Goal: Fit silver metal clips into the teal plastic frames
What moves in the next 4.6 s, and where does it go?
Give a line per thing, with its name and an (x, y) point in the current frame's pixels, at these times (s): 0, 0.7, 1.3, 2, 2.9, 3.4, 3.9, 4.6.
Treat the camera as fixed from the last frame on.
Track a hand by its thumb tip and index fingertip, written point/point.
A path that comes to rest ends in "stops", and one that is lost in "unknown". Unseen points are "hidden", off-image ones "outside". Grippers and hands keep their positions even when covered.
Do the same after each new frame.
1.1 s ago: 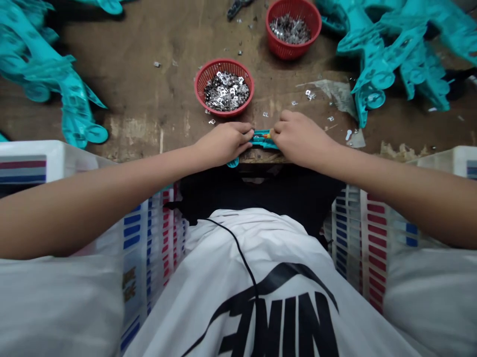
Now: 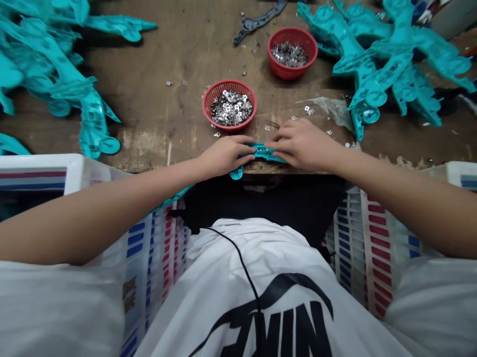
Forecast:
teal plastic frame: (238, 156) (252, 163) (246, 35) outside (397, 59) stops
teal plastic frame: (67, 79) (67, 79) (67, 79) (67, 79) outside (247, 161) (247, 143) (245, 143)
left hand: (253, 157)/(257, 156) (257, 162)/(264, 162) (210, 73)/(227, 89) (213, 99)/(216, 104) (100, 26)/outside (290, 253)/(352, 218) (253, 167)/(276, 155) (250, 174)/(271, 158)
right hand: (274, 149)/(264, 146) (274, 174)/(271, 160) (240, 89)/(254, 49) outside (321, 99)/(319, 65) (283, 164)/(271, 158) (273, 61)/(279, 53) (292, 89)/(293, 97)

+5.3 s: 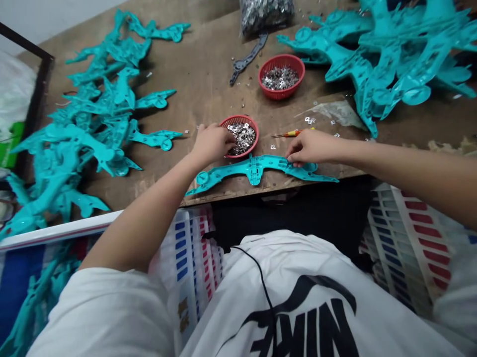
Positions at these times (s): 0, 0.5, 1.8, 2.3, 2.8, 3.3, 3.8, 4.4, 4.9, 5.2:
left hand: (230, 144)/(233, 146) (247, 139)/(249, 137) (262, 173)/(265, 178) (267, 163)/(270, 166) (279, 148)/(278, 148) (261, 193)/(279, 171) (261, 193)/(279, 172) stops
right hand: (278, 162)/(284, 164) (286, 160)/(285, 162) (294, 154)/(291, 158) (282, 156)/(279, 151) (274, 145)/(268, 147) (291, 152)/(284, 155) (283, 165)/(277, 166) stops

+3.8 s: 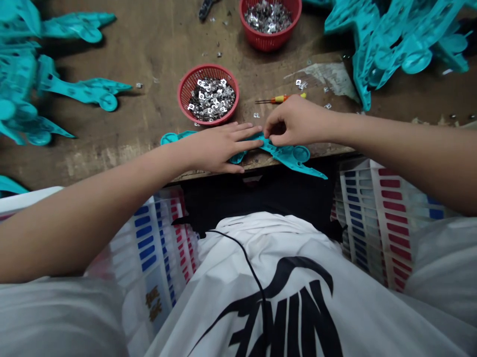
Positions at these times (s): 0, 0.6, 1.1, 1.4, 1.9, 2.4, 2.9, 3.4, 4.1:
yellow and red screwdriver: (282, 99) (282, 99) (282, 99) (282, 99) (282, 99) (280, 101) (281, 112) (275, 140) (276, 143)
left hand: (241, 171)/(263, 147) (240, 169)/(265, 142) (242, 167)/(265, 144) (244, 167)/(264, 144) (244, 167)/(265, 142) (248, 158)/(258, 140) (247, 146)/(249, 144) (252, 152)/(258, 141) (253, 150)/(260, 143)
right hand: (267, 139)/(260, 140) (267, 137)/(261, 142) (265, 139)/(261, 143) (265, 139)/(261, 144) (267, 139)/(266, 144) (275, 103)/(277, 108) (280, 128)/(266, 107) (284, 145)/(272, 146) (283, 151)/(273, 149)

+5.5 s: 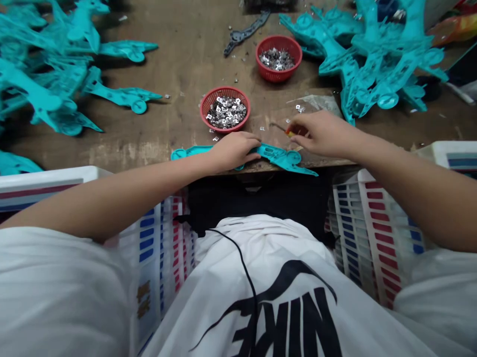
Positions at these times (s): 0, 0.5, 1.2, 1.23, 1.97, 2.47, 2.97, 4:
teal plastic frame: (242, 154) (243, 154) (244, 155) (244, 155) (238, 140) (385, 39) stops
teal plastic frame: (93, 82) (93, 82) (93, 82) (93, 82) (93, 82) (110, 88) (157, 17) (228, 175)
yellow and red screwdriver: (289, 132) (280, 131) (297, 112) (295, 106) (301, 111) (305, 114) stops
left hand: (257, 154)/(261, 149) (259, 153)/(266, 151) (252, 152)/(275, 152) (252, 153)/(275, 152) (255, 129)/(268, 124) (165, 92)/(157, 73) (181, 72)/(177, 19) (233, 173)/(246, 173)
right hand: (287, 137)/(282, 133) (271, 139)/(267, 130) (292, 122)/(287, 115) (294, 120)/(286, 111) (283, 138)/(271, 103) (380, 27)/(393, 14) (347, 42)/(342, 19) (283, 59)/(279, 59)

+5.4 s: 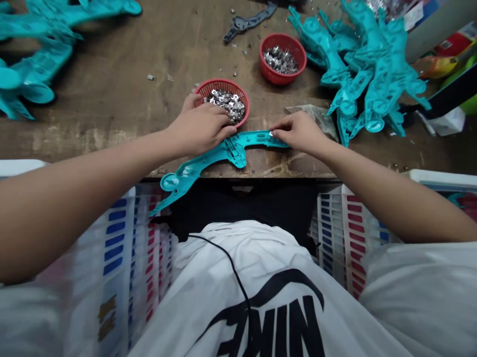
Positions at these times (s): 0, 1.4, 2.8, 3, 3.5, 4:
left hand: (230, 128)/(228, 133) (237, 132)/(246, 136) (235, 174)/(256, 174) (235, 172)/(252, 178) (245, 181)/(247, 172) (257, 168)/(249, 165)
right hand: (271, 134)/(265, 132) (269, 136)/(262, 136) (271, 129)/(271, 128) (269, 145)/(265, 145) (267, 149)/(264, 157) (263, 150)/(264, 155)

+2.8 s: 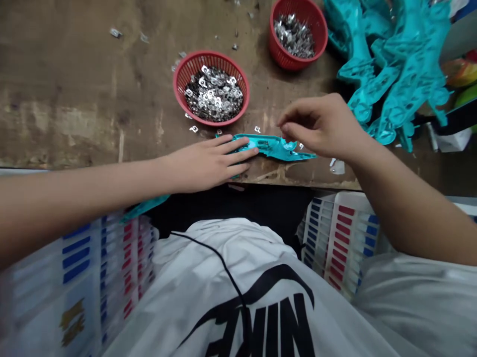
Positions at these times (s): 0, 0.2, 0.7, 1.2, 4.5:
teal plastic frame: (227, 154) (223, 149) (220, 147) (215, 150) (225, 157)
yellow and red screwdriver: (298, 113) (298, 113) (298, 113) (298, 113) (277, 145)
left hand: (226, 174)/(249, 175) (225, 173)/(244, 181) (235, 187)/(238, 178) (251, 176)/(241, 170) (235, 165)/(255, 149)
right hand: (272, 130)/(272, 127) (267, 148)/(263, 147) (264, 151)/(260, 158) (260, 152)/(260, 156) (272, 151)/(272, 151)

